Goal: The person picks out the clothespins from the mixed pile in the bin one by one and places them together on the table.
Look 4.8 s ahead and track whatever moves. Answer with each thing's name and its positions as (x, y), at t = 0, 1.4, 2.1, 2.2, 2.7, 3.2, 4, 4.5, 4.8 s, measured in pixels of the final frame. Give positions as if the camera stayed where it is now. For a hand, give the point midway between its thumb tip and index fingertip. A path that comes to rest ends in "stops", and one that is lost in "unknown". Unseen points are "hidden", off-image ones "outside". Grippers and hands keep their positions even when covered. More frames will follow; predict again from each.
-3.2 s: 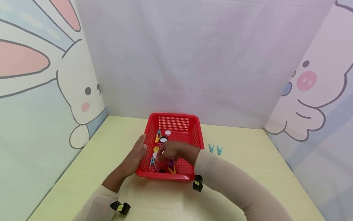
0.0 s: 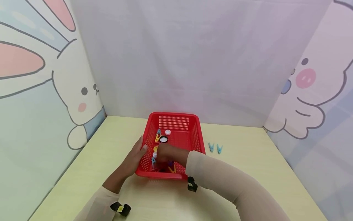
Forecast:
light blue clothespin: (154, 161) (154, 161) (156, 162) (156, 162) (155, 160) (155, 159) (153, 156) (161, 152) (165, 149)
right hand: (157, 164) (153, 164) (154, 163) (154, 163) (153, 165) (154, 163) (153, 161) (158, 155) (163, 150)

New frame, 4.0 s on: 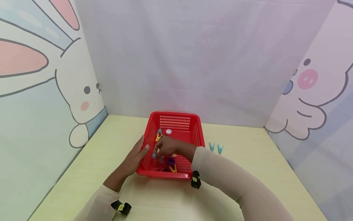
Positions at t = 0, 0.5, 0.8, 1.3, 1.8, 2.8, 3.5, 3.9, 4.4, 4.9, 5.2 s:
light blue clothespin: (154, 155) (162, 152) (166, 148) (182, 139) (196, 135) (226, 140) (230, 145) (230, 150) stops
right hand: (154, 160) (159, 155) (164, 150) (179, 140) (196, 136) (228, 139) (231, 148) (231, 153) (231, 154) (231, 150) (231, 151)

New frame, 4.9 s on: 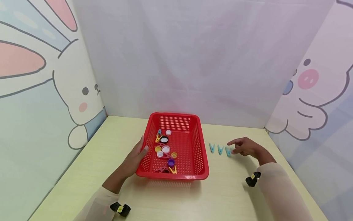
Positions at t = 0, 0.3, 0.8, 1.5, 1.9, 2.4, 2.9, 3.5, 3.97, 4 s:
right hand: (232, 151) (231, 152) (231, 155) (231, 150) (219, 134) (201, 117) (187, 106) (172, 100) (166, 106) unknown

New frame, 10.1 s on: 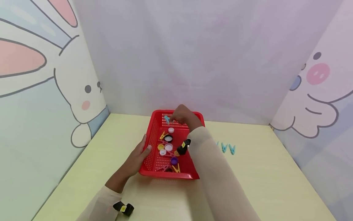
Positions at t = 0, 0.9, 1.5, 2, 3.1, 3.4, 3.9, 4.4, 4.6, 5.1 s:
light blue clothespin: (167, 119) (179, 122) (195, 128) (209, 139) (218, 153) (217, 154) (217, 157) stops
right hand: (170, 119) (182, 123) (199, 130) (212, 140) (223, 155) (223, 157) (221, 159) stops

